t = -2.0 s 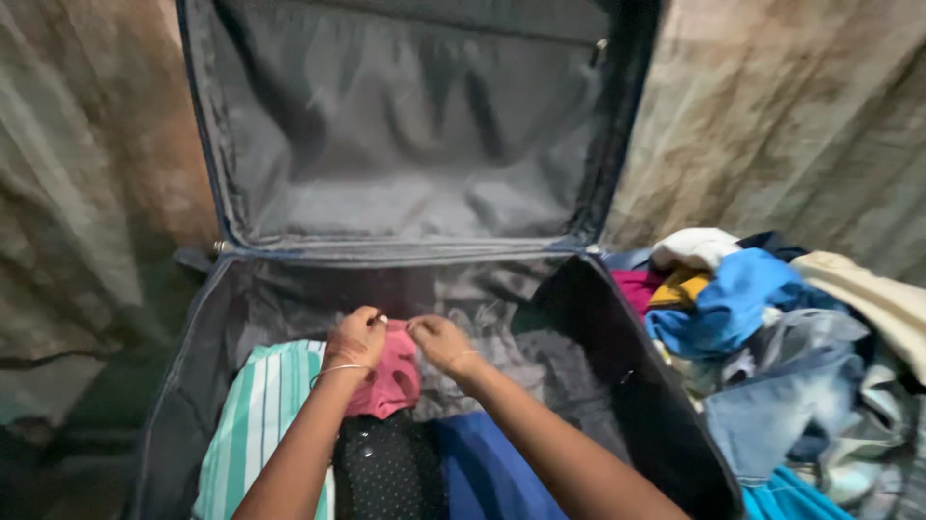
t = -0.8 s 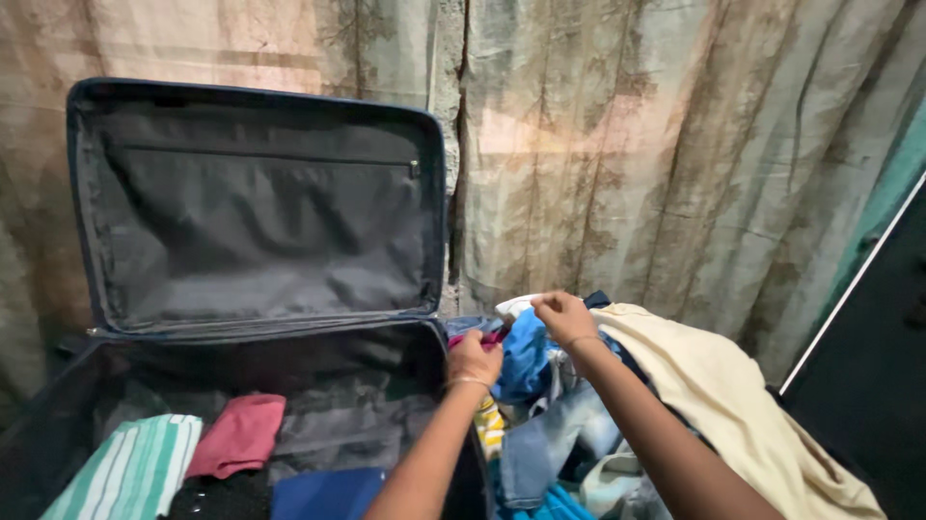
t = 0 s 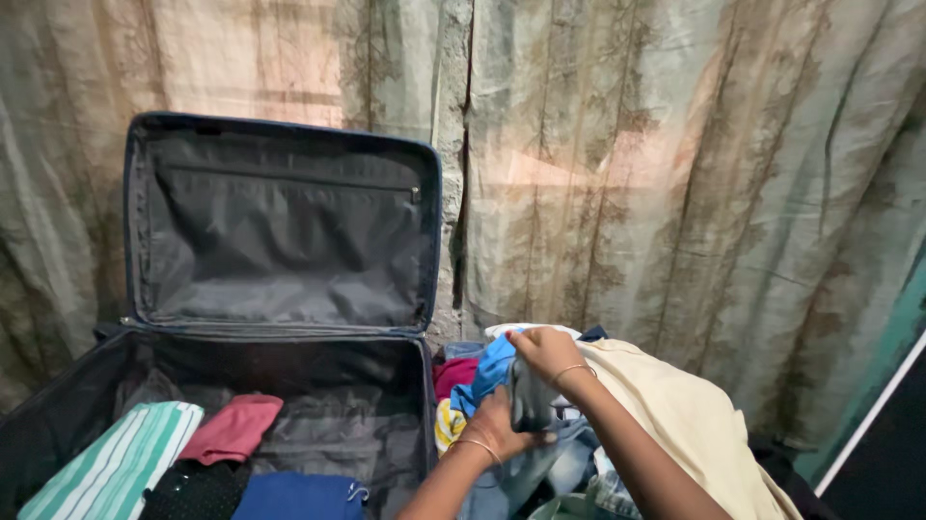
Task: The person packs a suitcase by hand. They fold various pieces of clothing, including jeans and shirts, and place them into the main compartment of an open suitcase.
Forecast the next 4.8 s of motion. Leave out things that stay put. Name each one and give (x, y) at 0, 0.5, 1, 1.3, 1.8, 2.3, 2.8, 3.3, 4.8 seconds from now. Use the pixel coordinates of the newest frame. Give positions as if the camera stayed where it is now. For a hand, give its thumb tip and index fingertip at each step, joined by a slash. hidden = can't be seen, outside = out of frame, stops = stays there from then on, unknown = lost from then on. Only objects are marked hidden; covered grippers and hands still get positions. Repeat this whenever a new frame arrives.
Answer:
faded blue jeans: (535, 441) (541, 430) (518, 374) (552, 354) (529, 400) (595, 379) (582, 371) (449, 320) (376, 310)
left hand: (549, 442)/(512, 387) (505, 367)/(497, 365) (463, 247)/(449, 242) (487, 329)/(495, 333) (541, 320)/(547, 310) (546, 326)/(534, 288) (538, 293)/(519, 253) (413, 174)/(423, 194) (362, 231)/(382, 257)
right hand: (508, 335)/(524, 350) (522, 368)/(516, 367) (547, 281)/(549, 292) (572, 222)/(560, 227) (558, 359)/(526, 288) (589, 267)/(580, 256) (568, 242)/(573, 219) (532, 180)/(532, 180) (432, 234)/(428, 230)

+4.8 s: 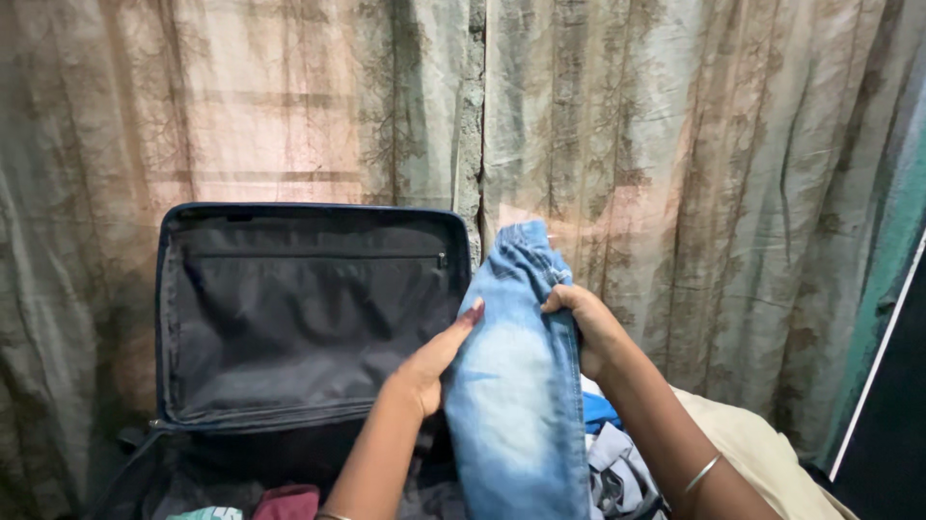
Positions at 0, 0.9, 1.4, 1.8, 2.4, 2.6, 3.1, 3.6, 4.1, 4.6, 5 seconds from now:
faded blue jeans: (518, 383) (516, 424) (549, 416) (549, 419) (568, 413) (578, 420) (567, 403) (561, 409) (565, 386) (544, 377) (541, 378)
left hand: (485, 309)/(492, 330) (506, 369)/(501, 337) (514, 360)/(514, 317) (535, 358)/(503, 334) (530, 335)/(525, 335) (559, 346)/(548, 346) (528, 342)/(509, 328) (510, 336)/(511, 348) (542, 375)/(526, 382) (511, 361)/(527, 362) (533, 362)/(528, 359)
right hand: (544, 305)/(534, 302) (541, 377)/(536, 326) (578, 382)/(557, 316) (576, 357)/(575, 339) (595, 346)/(576, 328) (604, 364)/(593, 369) (562, 358)/(557, 357) (560, 365)/(552, 376) (572, 365)/(565, 363) (557, 366)/(544, 371) (560, 372)/(546, 364)

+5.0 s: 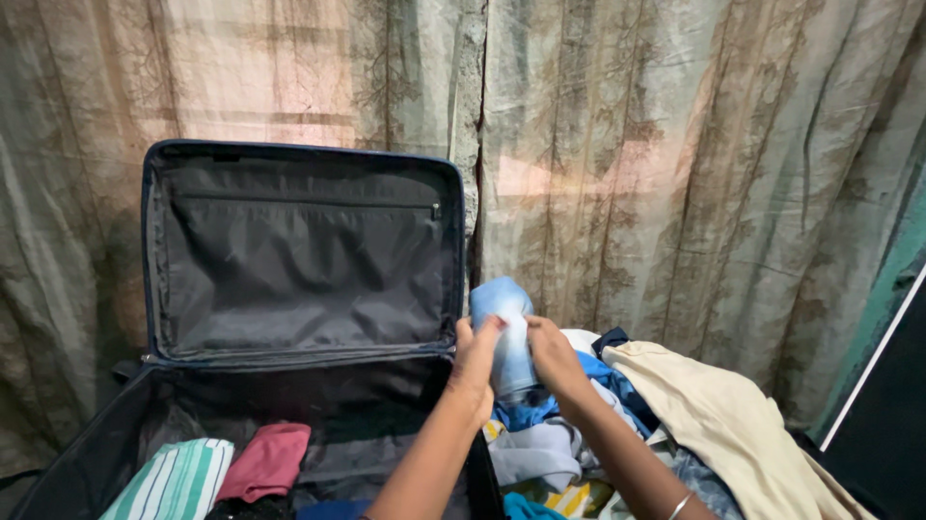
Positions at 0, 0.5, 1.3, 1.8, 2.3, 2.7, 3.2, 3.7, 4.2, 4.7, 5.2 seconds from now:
faded blue jeans: (506, 332) (493, 352) (426, 396) (358, 405) (349, 431) (348, 428) (347, 433) (339, 446) stops
light gray shirt: (538, 452) (538, 452) (538, 452) (538, 452) (538, 452) (538, 452) (538, 452) (538, 452) (538, 452) (538, 452) (590, 427)
left hand: (500, 317)/(498, 314) (471, 340)/(477, 339) (414, 352)/(423, 357) (342, 380)/(346, 395) (330, 423)/(305, 424) (335, 429)/(327, 412) (334, 434)/(327, 421) (346, 368)/(346, 369) (364, 321)/(380, 323) (483, 328)/(499, 331) (552, 390)/(561, 399)
right hand: (533, 328)/(522, 320) (521, 331)/(539, 330) (441, 363)/(438, 369) (377, 388)/(385, 389) (376, 412)/(401, 401) (376, 409)/(390, 399) (363, 431)/(370, 417) (382, 356)/(376, 361) (435, 312)/(423, 311) (575, 315)/(563, 318) (603, 409)/(618, 400)

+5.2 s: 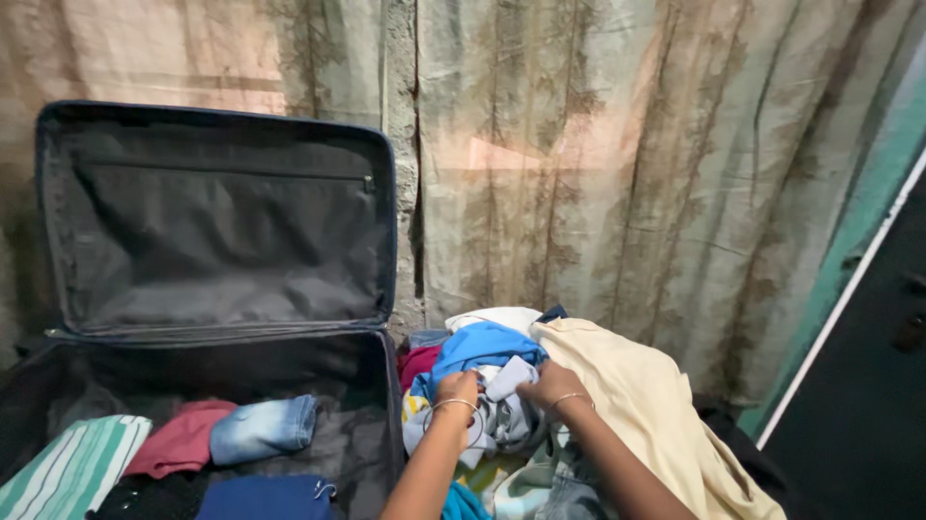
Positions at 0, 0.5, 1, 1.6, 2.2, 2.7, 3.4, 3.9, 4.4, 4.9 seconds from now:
light gray shirt: (499, 407) (517, 374) (527, 360) (518, 367) (440, 356) (441, 363) (374, 334) (554, 332) (519, 381) (501, 384)
left hand: (474, 371)/(484, 380) (531, 412)/(495, 369) (480, 254)/(465, 263) (431, 241)/(427, 263) (359, 156)/(382, 158) (417, 284)/(351, 222) (292, 150)/(307, 145) (388, 244)/(400, 255) (447, 302)/(452, 277) (425, 265)/(441, 283)
right hand: (522, 389)/(541, 380) (515, 329)/(510, 328) (527, 331)/(510, 308) (588, 235)/(578, 245) (478, 317)/(470, 338) (408, 184)/(408, 182) (488, 346)/(481, 333) (660, 176)/(632, 195) (539, 241)/(547, 255) (489, 324)/(461, 295)

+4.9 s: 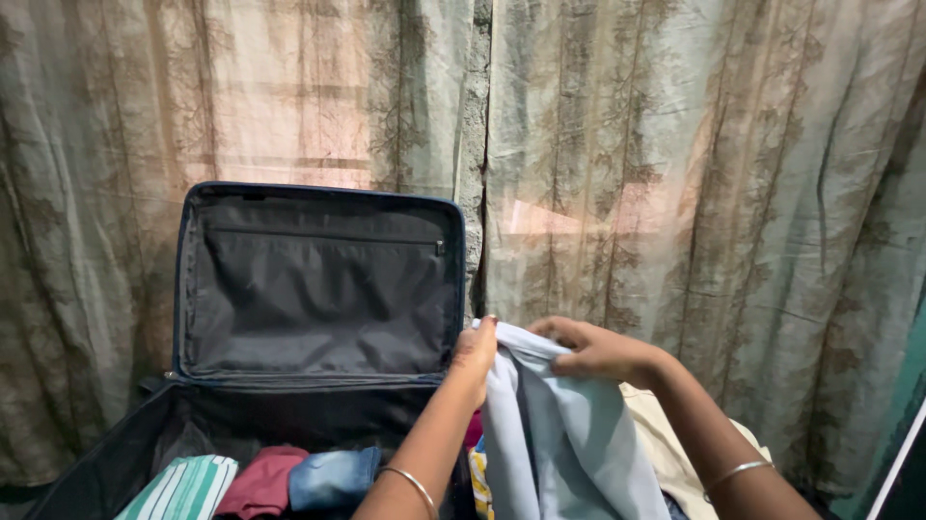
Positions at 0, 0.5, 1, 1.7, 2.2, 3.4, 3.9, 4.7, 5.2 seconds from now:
light gray shirt: (564, 426) (578, 430) (510, 428) (508, 402) (543, 415) (485, 390) (557, 350) (469, 399) (472, 399)
left hand: (494, 316)/(506, 334) (539, 362)/(536, 391) (467, 319)/(477, 327) (466, 286)/(473, 300) (511, 347)/(484, 321) (483, 297)/(472, 298) (425, 266)/(413, 263) (441, 274)/(421, 297) (440, 281)/(414, 298)
right hand: (554, 368)/(528, 342) (589, 316)/(584, 334) (522, 365)/(499, 329) (538, 342)/(552, 345) (535, 311)/(524, 316) (508, 452)/(498, 424) (641, 293)/(612, 311) (512, 362)/(512, 351) (487, 373)/(487, 383)

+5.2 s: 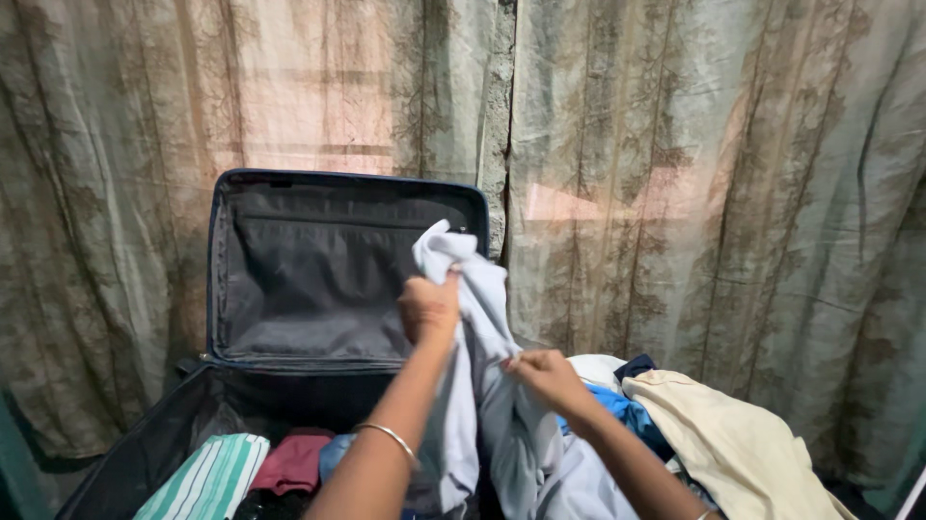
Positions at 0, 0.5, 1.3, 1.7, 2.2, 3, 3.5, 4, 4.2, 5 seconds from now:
light gray shirt: (492, 390) (515, 430) (498, 426) (522, 381) (519, 377) (466, 353) (530, 399) (505, 421) (502, 427) (557, 381)
left hand: (461, 271)/(434, 287) (511, 332)/(523, 335) (509, 313)/(494, 326) (461, 251)/(445, 258) (495, 237)/(480, 241) (434, 248)/(421, 250) (475, 274)/(445, 295) (474, 344)/(448, 319) (447, 323)/(452, 302) (516, 316)/(530, 344)
right hand: (507, 363)/(507, 373) (527, 326)/(517, 344) (526, 352)/(516, 326) (623, 351)/(605, 338) (592, 359)/(588, 339) (561, 373)/(558, 364) (635, 364)/(620, 318) (524, 349)/(519, 351) (499, 376)/(502, 380) (584, 301)/(564, 296)

